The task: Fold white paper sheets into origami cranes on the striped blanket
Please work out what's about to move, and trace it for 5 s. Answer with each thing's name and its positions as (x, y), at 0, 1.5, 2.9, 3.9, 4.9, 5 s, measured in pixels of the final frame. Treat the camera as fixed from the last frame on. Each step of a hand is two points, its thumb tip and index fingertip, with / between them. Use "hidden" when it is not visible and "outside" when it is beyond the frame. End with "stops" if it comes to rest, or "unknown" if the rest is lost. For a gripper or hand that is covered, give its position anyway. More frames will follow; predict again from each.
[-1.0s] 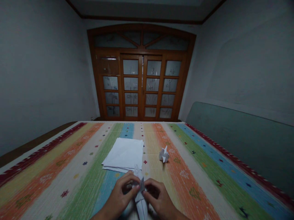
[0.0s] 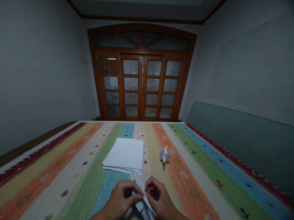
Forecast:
partly folded white paper crane: (142, 198) (139, 191) (142, 195) (144, 187) (141, 184) (141, 185)
left hand: (141, 196)/(141, 198) (139, 183)/(135, 187) (142, 194)/(138, 183) (137, 195)/(142, 192) (138, 197)/(138, 201) (139, 197)/(139, 201)
right hand: (140, 192)/(145, 192) (141, 199)/(141, 185) (145, 197)/(145, 195) (144, 190)/(144, 196) (144, 193)/(144, 196) (144, 192)/(144, 197)

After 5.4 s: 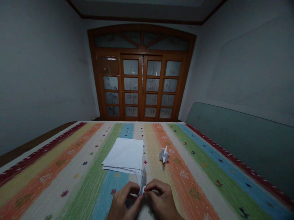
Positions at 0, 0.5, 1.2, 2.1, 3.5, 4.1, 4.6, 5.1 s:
partly folded white paper crane: (142, 183) (141, 183) (143, 182) (142, 195) (142, 190) (140, 193) (140, 189) (141, 201)
left hand: (140, 195)/(141, 195) (140, 196)/(141, 196) (139, 187)/(137, 182) (138, 186)/(139, 182) (136, 188)/(139, 190) (136, 190)/(137, 192) (134, 182)/(134, 178) (136, 187)/(138, 190)
right hand: (146, 191)/(144, 192) (149, 194)/(144, 198) (147, 186)/(145, 173) (137, 201)/(140, 181) (138, 196)/(140, 182) (138, 199)/(139, 183) (139, 195)/(139, 185) (142, 200)/(138, 191)

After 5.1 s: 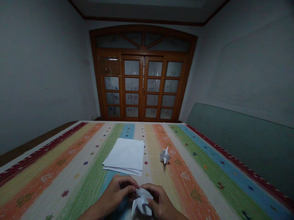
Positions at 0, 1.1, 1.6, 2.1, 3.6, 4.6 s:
left hand: (137, 188)/(139, 191) (135, 194)/(140, 195) (138, 189)/(138, 190) (136, 186)/(137, 189) (133, 193)/(140, 202) (138, 195)/(137, 195)
right hand: (143, 201)/(139, 192) (146, 203)/(140, 192) (146, 196)/(142, 185) (141, 198)/(139, 188) (147, 200)/(138, 194) (145, 199)/(138, 193)

